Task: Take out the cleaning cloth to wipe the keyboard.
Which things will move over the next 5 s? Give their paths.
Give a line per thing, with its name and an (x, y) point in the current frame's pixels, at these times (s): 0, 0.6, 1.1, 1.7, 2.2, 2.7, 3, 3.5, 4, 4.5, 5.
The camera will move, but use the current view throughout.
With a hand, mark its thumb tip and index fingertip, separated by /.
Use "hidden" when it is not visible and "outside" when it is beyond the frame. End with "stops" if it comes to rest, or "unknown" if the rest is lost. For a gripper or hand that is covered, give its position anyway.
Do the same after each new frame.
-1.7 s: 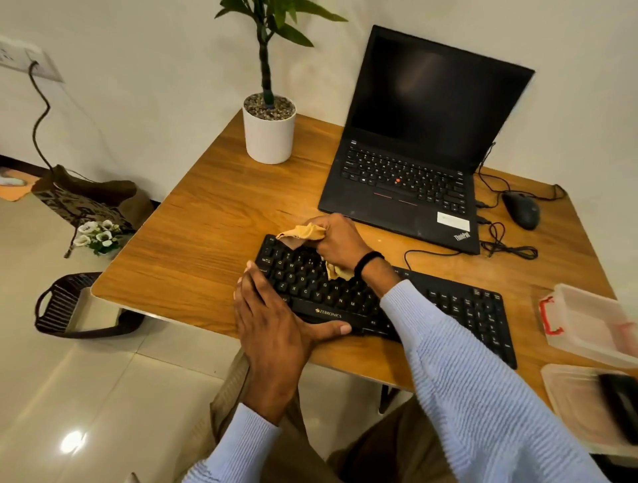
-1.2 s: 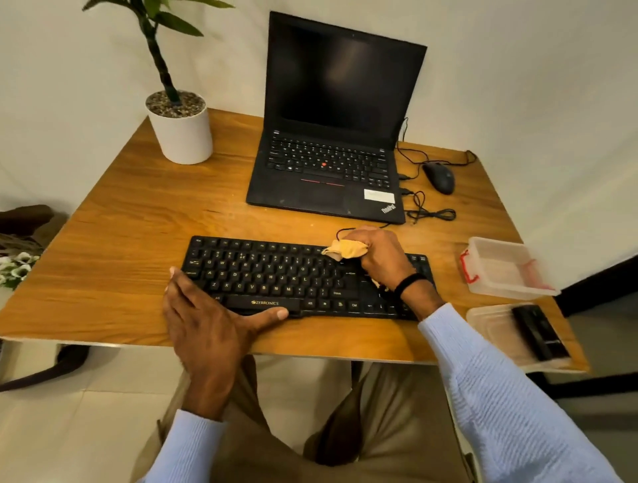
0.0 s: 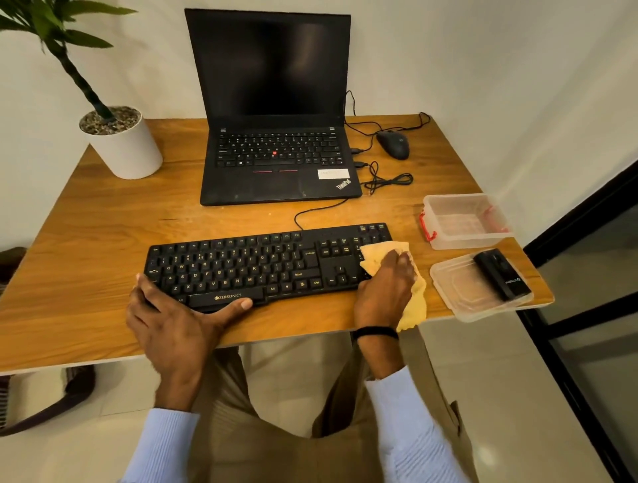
yellow cleaning cloth: (391, 267) (236, 301) (262, 299) (229, 253) (157, 276) (182, 242) (181, 279) (268, 320) (293, 330) (300, 350) (431, 291)
left hand: (245, 300)/(142, 277) (227, 313)/(142, 278) (140, 247)/(149, 255) (126, 261)/(138, 252) (70, 247)/(133, 257) (166, 307)/(81, 284) (159, 301)/(72, 287) (176, 305)/(170, 288) (258, 309)/(270, 306) (260, 330)/(277, 324) (411, 269)/(405, 245)
right hand: (371, 282)/(398, 253) (252, 318)/(274, 276) (246, 324)/(277, 284) (236, 278)/(260, 240) (169, 282)/(173, 256) (173, 259)/(150, 240) (175, 311)/(140, 281) (284, 293)/(272, 276) (313, 303)/(303, 291) (322, 332)/(314, 318) (457, 290)/(465, 276)

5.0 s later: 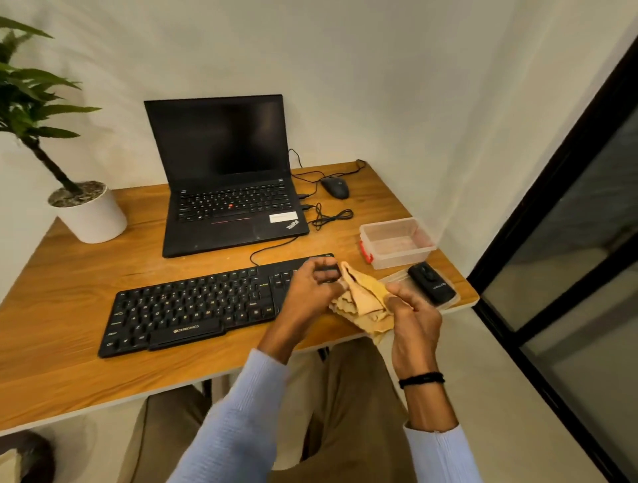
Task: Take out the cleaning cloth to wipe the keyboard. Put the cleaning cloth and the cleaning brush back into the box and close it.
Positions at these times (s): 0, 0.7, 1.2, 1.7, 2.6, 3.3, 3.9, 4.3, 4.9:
yellow cleaning cloth: (363, 301) (388, 289) (380, 292) (380, 292) (380, 292) (380, 292) (391, 299) (387, 291) (378, 306)
black external keyboard: (224, 302) (224, 302) (237, 297) (231, 277) (240, 266) (237, 267) stops
left hand: (345, 285)/(338, 266) (297, 282)/(284, 260) (198, 341)/(104, 310) (200, 313)/(107, 297) (202, 296)/(116, 282) (208, 298)/(123, 278) (392, 265)/(375, 259) (364, 287)/(368, 252) (346, 307)/(339, 289)
right hand: (385, 298)/(389, 285) (346, 288)/(354, 276) (253, 319)/(271, 257) (231, 292)/(241, 256) (251, 286)/(282, 246) (274, 268)/(288, 243) (404, 301)/(422, 294) (398, 299)/(406, 297) (422, 313)/(418, 301)

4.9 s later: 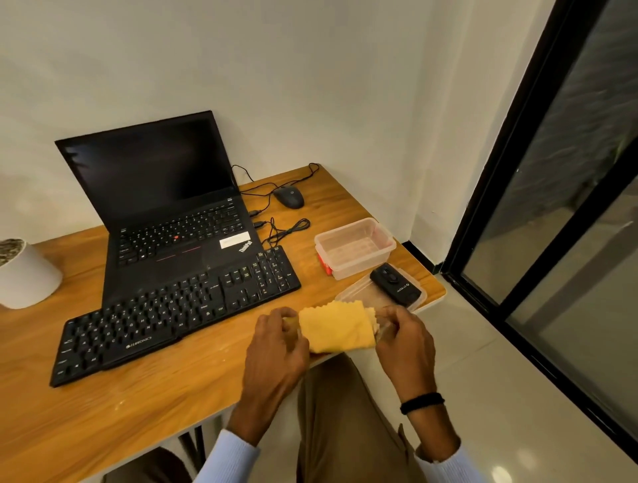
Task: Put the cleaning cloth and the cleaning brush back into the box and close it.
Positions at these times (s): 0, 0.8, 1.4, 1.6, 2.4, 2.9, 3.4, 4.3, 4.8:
yellow cleaning cloth: (336, 327) (356, 224) (353, 238) (355, 241) (364, 242) (364, 242) (364, 242) (364, 242) hidden
black cleaning brush: (395, 285) (395, 285) (395, 285) (395, 285) (390, 278) (364, 229) (355, 241) (360, 238) (360, 238)
clear plastic lid: (380, 296) (380, 296) (380, 296) (380, 296) (380, 296) (380, 296) (380, 296) (406, 268) (361, 224)
left hand: (304, 332)/(296, 313) (329, 221)/(330, 220) (338, 243)/(329, 227) (338, 243)/(335, 233) (360, 256)/(355, 241) (358, 241)/(345, 215) (349, 249)/(338, 232) (351, 274)/(355, 286) (341, 237)/(330, 234)
right hand: (386, 323)/(381, 310) (377, 214)/(379, 226) (363, 231)/(373, 226) (370, 225)/(372, 222) (379, 293)/(397, 276) (372, 247)/(359, 221) (362, 253)/(350, 238) (460, 236)/(448, 263) (384, 213)/(390, 208)

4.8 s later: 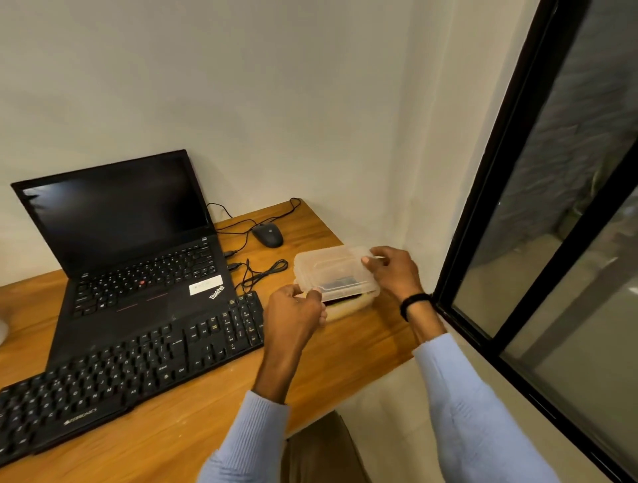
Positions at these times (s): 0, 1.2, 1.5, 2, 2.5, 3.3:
black cleaning brush: (337, 286) (337, 286) (337, 286) (337, 286) (321, 291) (308, 273)
clear plastic lid: (337, 272) (334, 294) (334, 294) (332, 299) (322, 289) (310, 269)
clear plastic box with red latches: (337, 292) (337, 292) (337, 292) (337, 292) (317, 295) (305, 278)
left hand: (314, 288)/(304, 283) (299, 291)/(294, 295) (304, 297)/(305, 319) (300, 309)/(289, 302) (319, 308)/(276, 289) (310, 289)/(264, 274)
right hand: (362, 258)/(370, 252) (362, 278)/(368, 276) (363, 278)/(372, 287) (367, 282)/(368, 282) (347, 277)/(358, 267) (331, 256)/(343, 250)

